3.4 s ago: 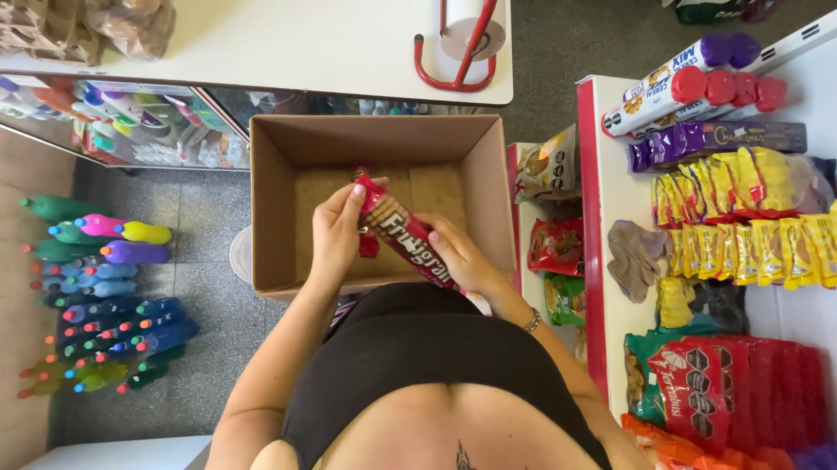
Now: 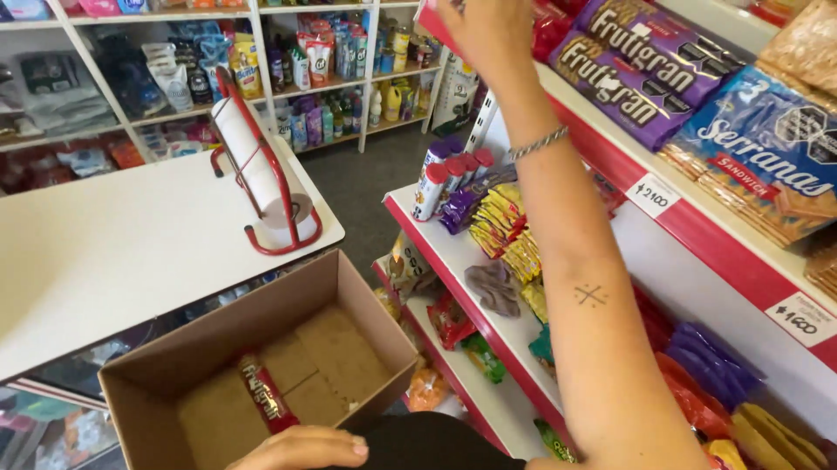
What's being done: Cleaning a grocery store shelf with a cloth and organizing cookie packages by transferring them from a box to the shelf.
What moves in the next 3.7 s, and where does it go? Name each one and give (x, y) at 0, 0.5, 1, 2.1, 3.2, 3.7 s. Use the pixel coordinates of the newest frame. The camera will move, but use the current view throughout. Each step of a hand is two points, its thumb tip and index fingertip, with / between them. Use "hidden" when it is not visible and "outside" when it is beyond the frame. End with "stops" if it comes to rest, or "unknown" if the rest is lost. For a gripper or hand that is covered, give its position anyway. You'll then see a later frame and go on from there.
red Frutigran cookie package: (265, 396) (265, 396) (265, 396) (288, 300) (327, 343) (301, 364)

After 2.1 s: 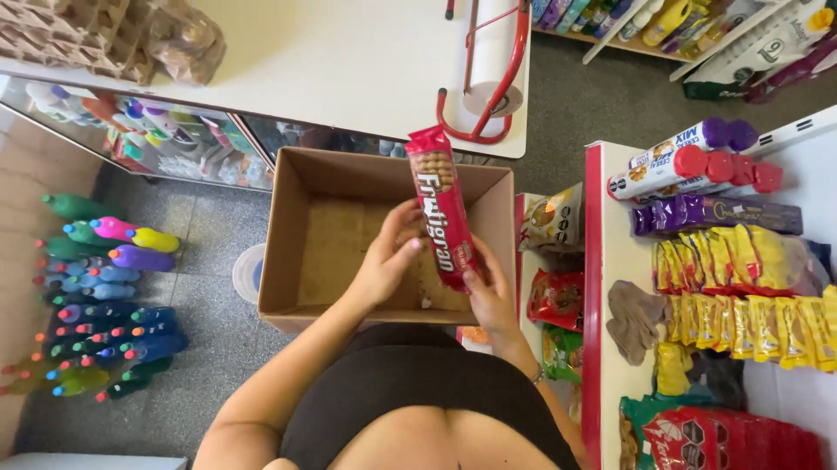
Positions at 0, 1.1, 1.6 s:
red Frutigran cookie package: (442, 210) (440, 277) (407, 276)
left hand: (425, 245)/(421, 205) (355, 232)/(393, 225) (347, 232)/(380, 221)
right hand: (457, 275)/(467, 238) (540, 284)/(511, 268) (434, 302)/(449, 250)

